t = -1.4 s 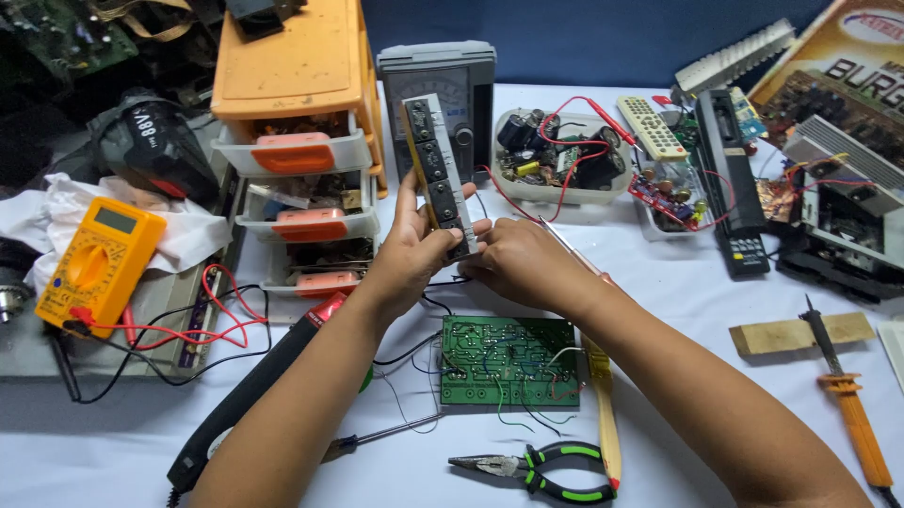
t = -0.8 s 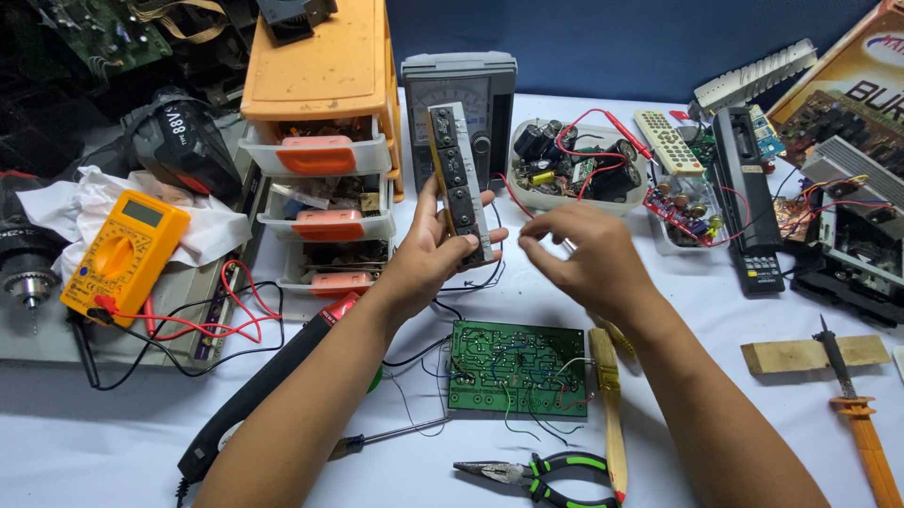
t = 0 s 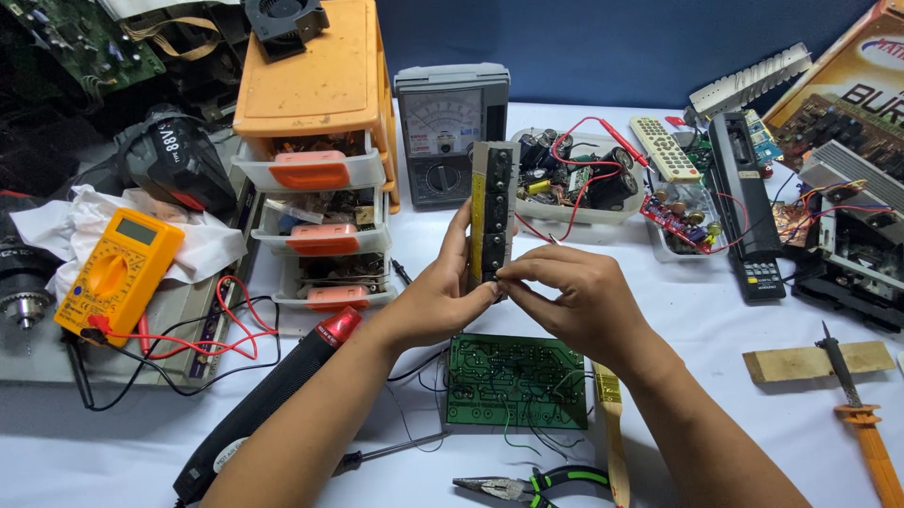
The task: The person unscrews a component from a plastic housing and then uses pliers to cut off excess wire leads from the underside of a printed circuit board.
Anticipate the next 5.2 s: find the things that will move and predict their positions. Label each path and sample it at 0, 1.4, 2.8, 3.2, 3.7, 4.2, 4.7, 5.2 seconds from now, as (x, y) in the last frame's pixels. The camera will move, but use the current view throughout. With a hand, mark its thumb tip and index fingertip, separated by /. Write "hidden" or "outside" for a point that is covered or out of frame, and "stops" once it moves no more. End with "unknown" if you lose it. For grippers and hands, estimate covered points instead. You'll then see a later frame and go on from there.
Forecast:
metal heat sink with black transistors and yellow label: (493, 214) (443, 188) (460, 202) stops
left hand: (495, 289)/(477, 191) (472, 250)/(426, 175) (482, 260)/(446, 189) (486, 265)/(452, 190) (488, 264)/(452, 188) (487, 262)/(452, 190) (488, 262)/(453, 190) (489, 270)/(453, 194)
right hand: (506, 281)/(496, 274) (480, 291)/(475, 285) (515, 281)/(532, 254) (495, 282)/(515, 262) (495, 278)/(512, 265) (494, 275)/(506, 278) (495, 281)/(504, 283) (489, 283)/(485, 276)

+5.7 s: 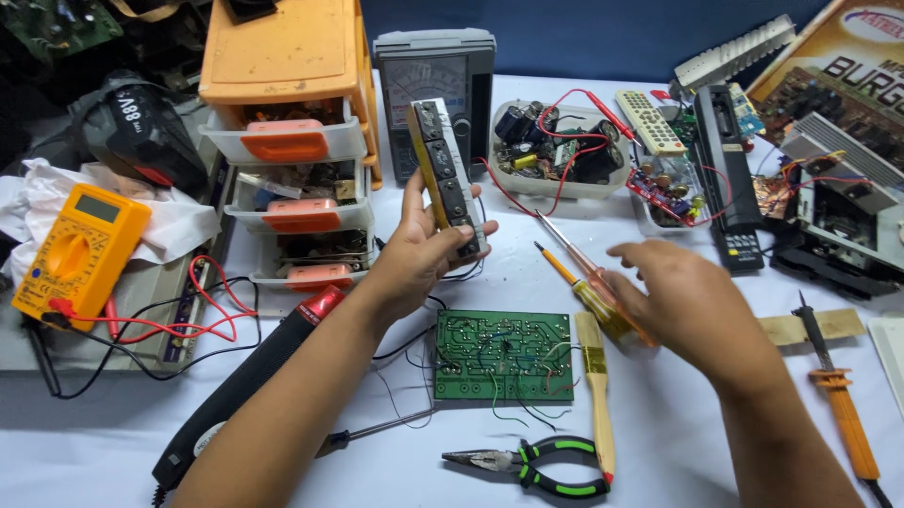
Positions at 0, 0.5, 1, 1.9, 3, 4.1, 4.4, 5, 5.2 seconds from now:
metal heat sink with black transistors and yellow label: (446, 181) (446, 179) (447, 178) (450, 180) (468, 185) (472, 187) (469, 182) (465, 178) (467, 175)
long screwdriver with translucent pink-orange handle: (596, 277) (605, 277) (616, 255) (588, 262) (592, 267) (579, 282) (579, 281) (576, 282) (581, 276)
left hand: (467, 229)/(433, 163) (470, 236)/(429, 161) (467, 239)/(431, 164) (471, 236)/(432, 159) (473, 248)/(448, 158) (475, 255)/(449, 157) (468, 249)/(445, 154) stops
right hand: (606, 279)/(613, 257) (599, 284)/(612, 279) (630, 275)/(608, 265) (596, 299)/(595, 287) (603, 296)/(593, 292) (592, 322)/(588, 301) (585, 321)/(582, 297) (576, 327)/(575, 294) (587, 311)/(582, 287)

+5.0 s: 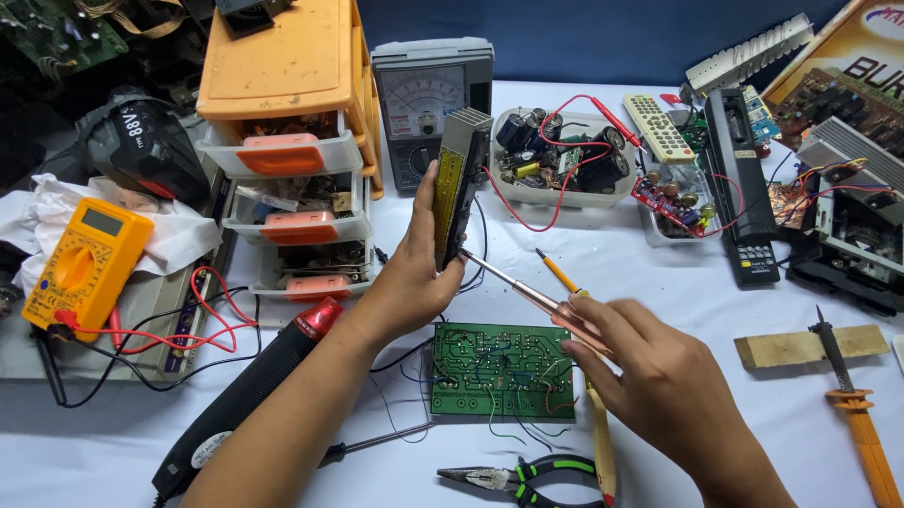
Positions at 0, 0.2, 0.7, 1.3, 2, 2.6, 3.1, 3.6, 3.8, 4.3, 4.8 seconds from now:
metal heat sink with black transistors and yellow label: (459, 190) (461, 188) (470, 192) (478, 198) (436, 181) (443, 190) (446, 191) (447, 192) (447, 193) (457, 195) (448, 191)
long screwdriver with translucent pink-orange handle: (557, 309) (558, 305) (560, 308) (568, 312) (592, 293) (565, 315) (550, 320) (547, 320) (540, 319) (542, 321) (536, 325)
left hand: (460, 257)/(432, 164) (461, 258)/(433, 165) (460, 262)/(443, 169) (467, 265)/(452, 174) (462, 244)/(447, 195) (448, 220)/(448, 191) (435, 206)/(455, 196) (427, 204)/(455, 210) (425, 202)/(454, 213) (436, 209)/(457, 196) (423, 206)/(449, 192)
right hand: (571, 345)/(570, 310) (581, 329)/(577, 304) (584, 340)/(576, 310) (584, 346)/(581, 318) (614, 330)/(616, 302) (596, 333)/(581, 319) (585, 341)/(578, 321) (581, 337)/(574, 324) (579, 335)/(574, 325) (581, 352)/(589, 335) (567, 355)/(565, 334)

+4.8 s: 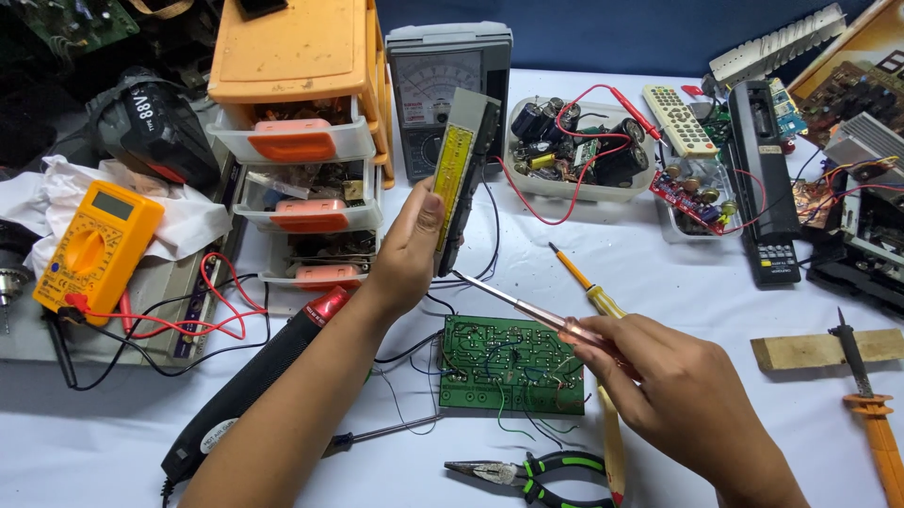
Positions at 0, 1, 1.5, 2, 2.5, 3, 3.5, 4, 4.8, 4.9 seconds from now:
metal heat sink with black transistors and yellow label: (463, 181) (458, 176) (452, 172) (433, 185) (431, 189) (452, 198) (454, 199) (455, 200) stops
long screwdriver with translucent pink-orange handle: (559, 323) (551, 320) (615, 296) (633, 279) stops
small yellow screwdriver with orange shaft: (595, 292) (595, 292) (595, 292) (595, 292) (596, 296) (542, 325) (541, 323) (539, 325) stops
left hand: (438, 196)/(464, 182) (434, 202)/(462, 180) (434, 197)/(463, 188) (418, 178)/(447, 194) (414, 176)/(454, 193) (443, 194)/(462, 210) (443, 193)/(464, 209) (446, 195)/(465, 209) (460, 206)/(465, 205) (461, 206)/(467, 205)
right hand: (582, 353)/(580, 331) (591, 352)/(591, 324) (626, 317)/(622, 291) (644, 299)/(656, 296) (604, 326)/(622, 312) (568, 347)/(559, 314) (571, 342)/(562, 315) (570, 340)/(563, 316) (569, 328)/(556, 323) (566, 326)/(552, 324)

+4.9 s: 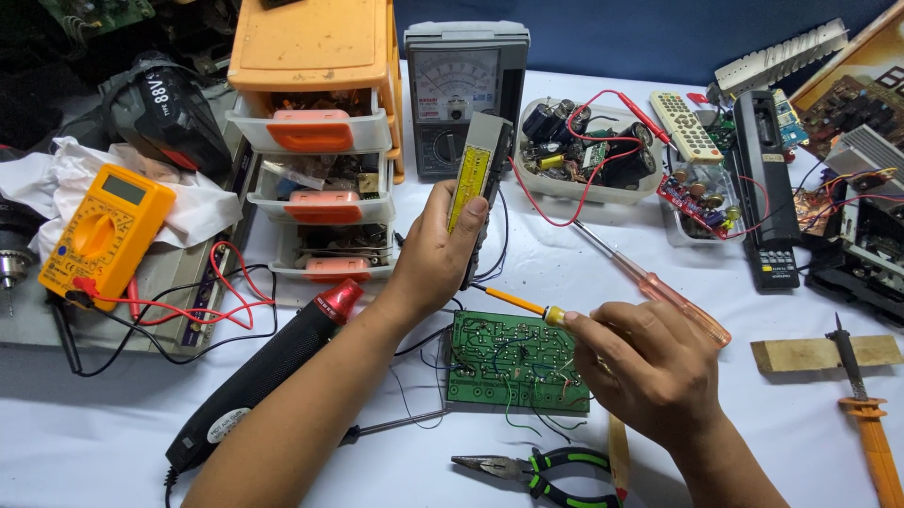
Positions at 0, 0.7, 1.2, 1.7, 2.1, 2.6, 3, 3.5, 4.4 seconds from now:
metal heat sink with black transistors and yellow label: (479, 195) (482, 195) (479, 194) (480, 197) (489, 203) (497, 206) (498, 205) (494, 200) (452, 190)
small yellow screwdriver with orange shaft: (555, 316) (550, 326) (547, 328) (578, 308) (566, 311) (563, 316) (557, 320) (566, 315) (610, 295)
left hand: (480, 200)/(481, 201) (484, 212)/(483, 204) (480, 227)/(482, 205) (475, 201)/(481, 204) (482, 205)/(490, 217) (487, 212)/(495, 219) (484, 219)/(498, 211) (484, 215)/(497, 208) (441, 176)/(474, 209)
right hand: (579, 322)/(568, 319) (566, 348)/(558, 325) (560, 342)/(549, 330) (584, 331)/(587, 301) (574, 337)/(574, 305) (583, 332)/(564, 322) (564, 345)/(562, 316) (567, 341)/(567, 306) (642, 304)/(636, 280)

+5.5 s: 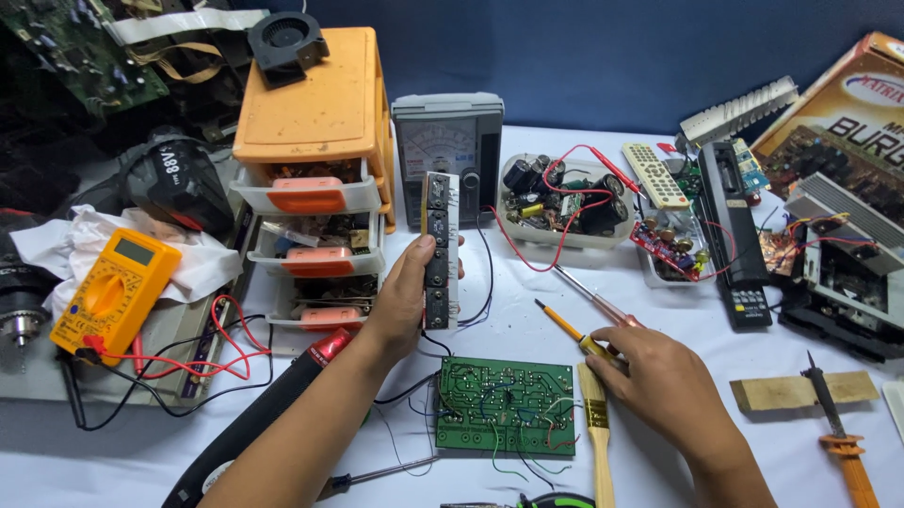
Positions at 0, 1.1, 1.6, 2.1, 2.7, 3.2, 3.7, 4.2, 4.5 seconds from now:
metal heat sink with black transistors and yellow label: (441, 250) (474, 271) (469, 268) (470, 268) (466, 276) (467, 277) (448, 260) (469, 262) (468, 265)
left hand: (426, 238)/(461, 240) (480, 283)/(478, 276) (478, 280)/(477, 273) (468, 272)/(480, 268) (457, 269)/(479, 254) (460, 270)/(481, 254) (445, 248)/(453, 243) (483, 303)/(476, 239) (473, 306)/(479, 237)

